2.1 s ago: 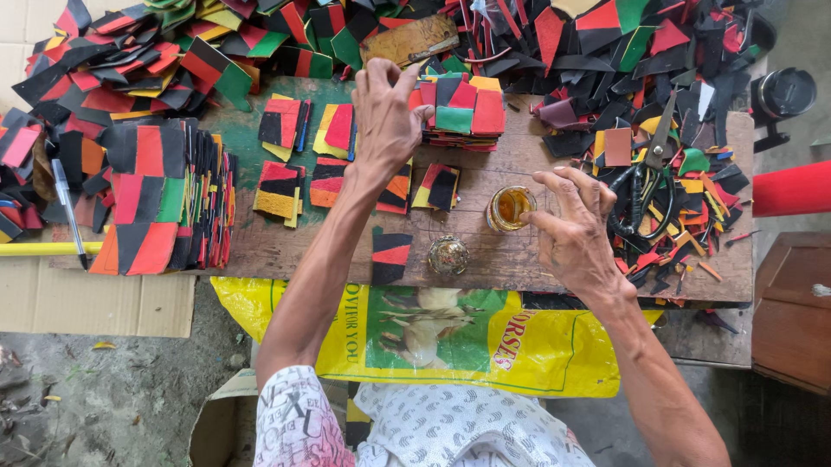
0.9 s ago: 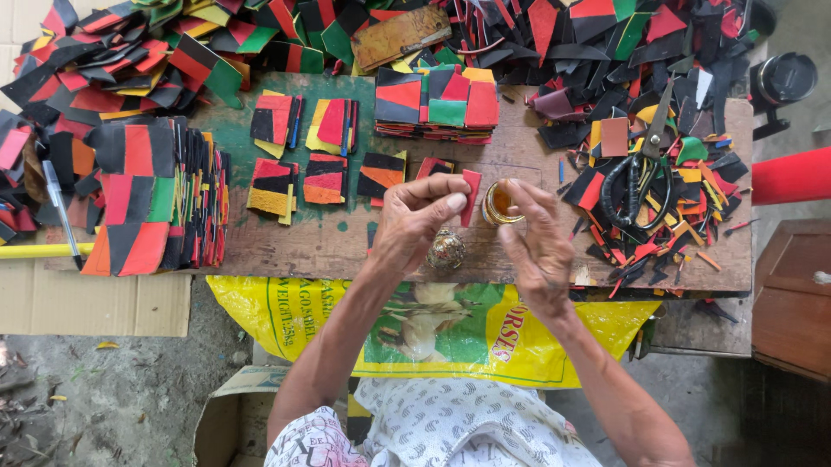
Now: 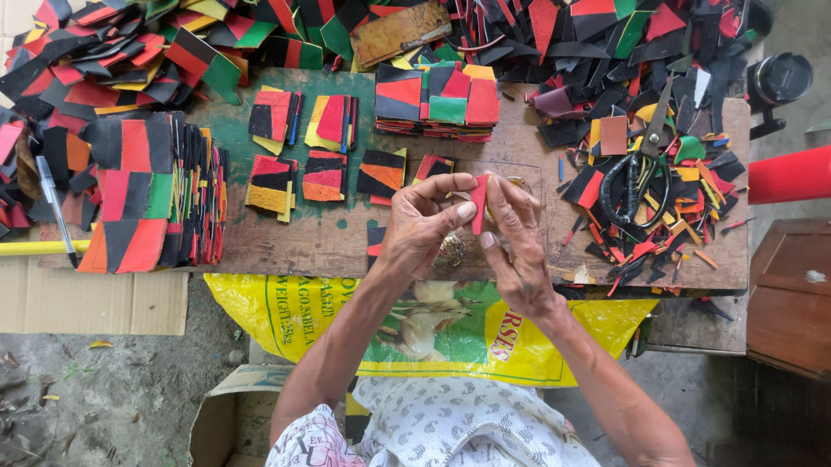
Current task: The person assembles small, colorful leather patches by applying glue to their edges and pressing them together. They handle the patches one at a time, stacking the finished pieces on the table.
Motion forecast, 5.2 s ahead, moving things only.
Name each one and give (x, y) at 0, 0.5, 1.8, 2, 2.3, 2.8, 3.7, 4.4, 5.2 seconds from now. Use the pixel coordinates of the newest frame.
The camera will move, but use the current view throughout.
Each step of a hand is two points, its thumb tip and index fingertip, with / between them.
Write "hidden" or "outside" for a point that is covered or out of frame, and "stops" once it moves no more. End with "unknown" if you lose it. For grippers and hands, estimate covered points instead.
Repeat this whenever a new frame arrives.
narrow red leather patch: (479, 204) (470, 195) (468, 196) (463, 195) (461, 194) (442, 201) (473, 202) (476, 211) (388, 249)
left hand: (466, 210)/(469, 184) (460, 202)/(462, 176) (459, 204)/(459, 176) (458, 202)/(456, 175) (457, 201)/(453, 178) (448, 207)/(441, 157) (468, 214)/(470, 184) (469, 220)/(472, 191) (385, 254)/(385, 230)
right hand: (487, 238)/(491, 182) (493, 238)/(474, 215) (493, 242)/(474, 227) (536, 221)/(512, 209) (535, 229)/(512, 215) (537, 221)/(519, 217) (494, 239)/(490, 188) (496, 231)/(494, 173) (532, 225)/(520, 200)

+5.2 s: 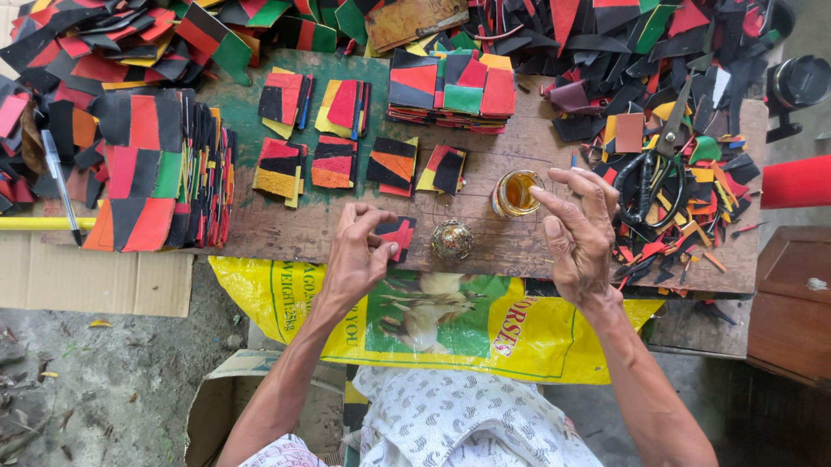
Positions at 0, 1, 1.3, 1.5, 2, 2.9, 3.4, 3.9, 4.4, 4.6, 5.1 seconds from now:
green, red and black patch with yellow-red-black reverse: (464, 84) (464, 84) (464, 84) (464, 84) (471, 88) (438, 185) (482, 193) (479, 187) (473, 181) stops
left hand: (392, 243)/(393, 219) (399, 247)/(399, 238) (411, 200)/(400, 194) (450, 119)/(434, 79) (457, 100)/(453, 55) (442, 163)/(450, 158) (476, 204)/(476, 175) (478, 201)/(477, 168) (477, 198)/(472, 161) (477, 199)/(473, 162) (473, 193)/(468, 158)
right hand: (546, 218)/(535, 192) (546, 216)/(519, 198) (555, 220)/(529, 208) (553, 218)/(533, 208) (551, 221)/(529, 212) (556, 217)/(545, 223) (503, 220)/(525, 160) (505, 227)/(508, 178) (496, 239)/(497, 190) (500, 237)/(497, 195) (495, 253)/(492, 211)

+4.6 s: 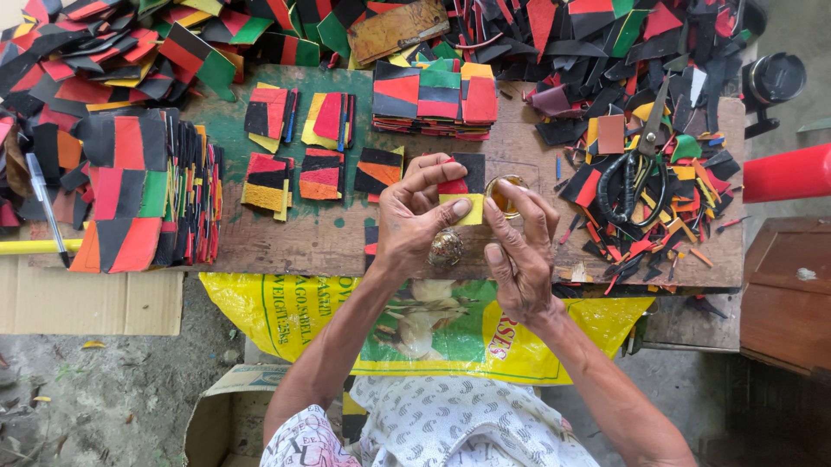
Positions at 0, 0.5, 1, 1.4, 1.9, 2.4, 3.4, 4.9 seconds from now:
green, red and black patch with yellow-red-black reverse: (461, 189) (457, 186) (456, 185) (443, 179) (436, 188) (464, 195) (469, 199) (458, 192)
left hand: (466, 207)/(460, 171) (462, 201)/(456, 168) (458, 200)/(452, 169) (447, 191)/(423, 150) (445, 194)/(423, 144) (461, 210)/(442, 156) (469, 217)/(473, 181) (455, 206)/(456, 172)
right hand: (489, 244)/(484, 203) (485, 260)/(481, 218) (483, 262)/(477, 208) (535, 227)/(512, 211) (536, 217)/(519, 211) (509, 215)/(516, 168) (499, 227)/(500, 176) (482, 234)/(484, 197)

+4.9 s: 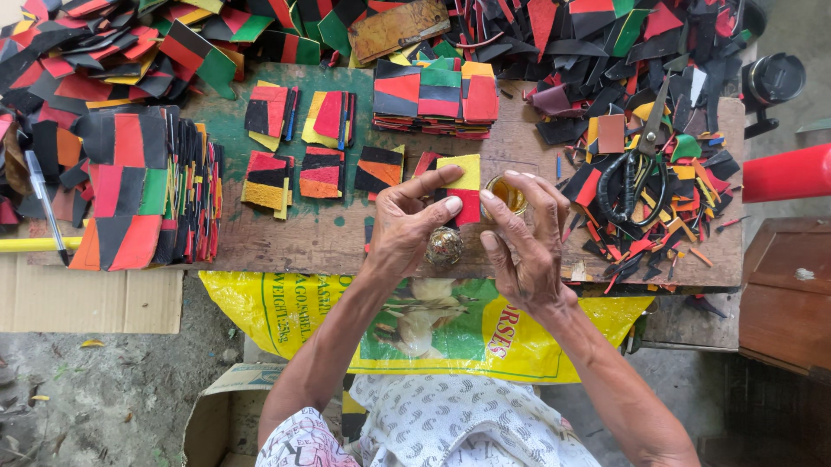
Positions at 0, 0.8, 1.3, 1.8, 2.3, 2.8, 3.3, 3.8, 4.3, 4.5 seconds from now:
green, red and black patch with yellow-red-black reverse: (458, 191) (462, 193) (373, 224) (381, 245) (386, 245) stops
left hand: (455, 205)/(456, 171) (462, 207)/(461, 173) (376, 233)/(380, 212) (378, 255)/(384, 233) (381, 242)/(380, 223) (426, 183)/(425, 159) (482, 115)/(488, 79) (482, 112)/(489, 77) (483, 110)/(489, 59) (490, 108)/(487, 68)
right hand: (482, 233)/(484, 196) (493, 232)/(490, 175) (540, 223)/(516, 209) (540, 214)/(519, 209) (549, 212)/(523, 203) (548, 214)/(521, 203) (550, 226)/(524, 214) (547, 220)/(532, 213) stops

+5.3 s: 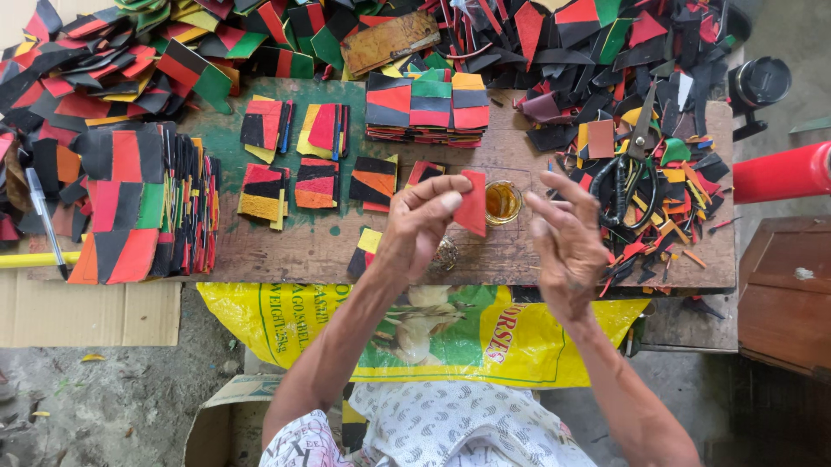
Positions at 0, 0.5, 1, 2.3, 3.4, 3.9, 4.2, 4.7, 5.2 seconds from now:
red leather patch with yellow tip: (470, 202) (470, 210) (470, 211) (390, 211) (367, 257) stops
black leather patch with orange-red stripe: (388, 100) (388, 100) (388, 100) (388, 100) (388, 100) (388, 100) (394, 103) (406, 166) (443, 221)
left hand: (450, 202)/(459, 186) (468, 223)/(469, 194) (466, 223)/(468, 192) (391, 221)/(386, 197) (384, 166)/(376, 146) (390, 114)/(384, 74) (393, 100)/(386, 63) (386, 193)/(400, 151) (445, 212)/(442, 192)
right hand: (535, 224)/(531, 201) (489, 235)/(494, 176) (490, 236)/(488, 187) (505, 242)/(494, 231) (531, 219)/(515, 215) (529, 221)/(518, 218) (533, 219)/(518, 215) (548, 208)/(522, 207) (472, 235)/(491, 177)

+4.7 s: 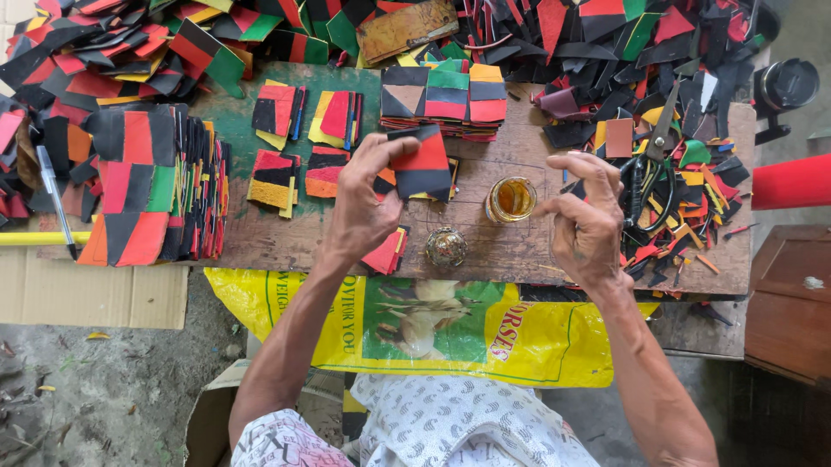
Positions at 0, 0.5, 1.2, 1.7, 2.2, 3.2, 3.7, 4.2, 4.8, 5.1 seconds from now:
black leather patch with orange-red stripe: (419, 161) (455, 219) (455, 207) (448, 199) (459, 210) (330, 243) (329, 244) (336, 246) (345, 250) (345, 250)
green, black and red striped leather patch: (447, 95) (447, 95) (447, 95) (447, 95) (447, 95) (447, 95) (447, 95) (447, 95) (452, 95) (435, 131)
left hand: (398, 187)/(415, 146) (458, 209)/(455, 189) (468, 221)/(461, 183) (459, 212)/(451, 176) (464, 221)/(462, 184) (335, 248)/(334, 229) (336, 250)/(332, 239) (443, 108)/(450, 44) (447, 98)/(463, 46) (431, 134)/(425, 113)
right hand: (563, 209)/(537, 207) (485, 235)/(507, 176) (486, 249)/(485, 201) (477, 263)/(473, 219) (493, 240)/(485, 187) (543, 222)/(522, 212) (546, 217)/(530, 213) (547, 219)/(533, 215) (549, 225)/(517, 203) (547, 217)/(518, 204)

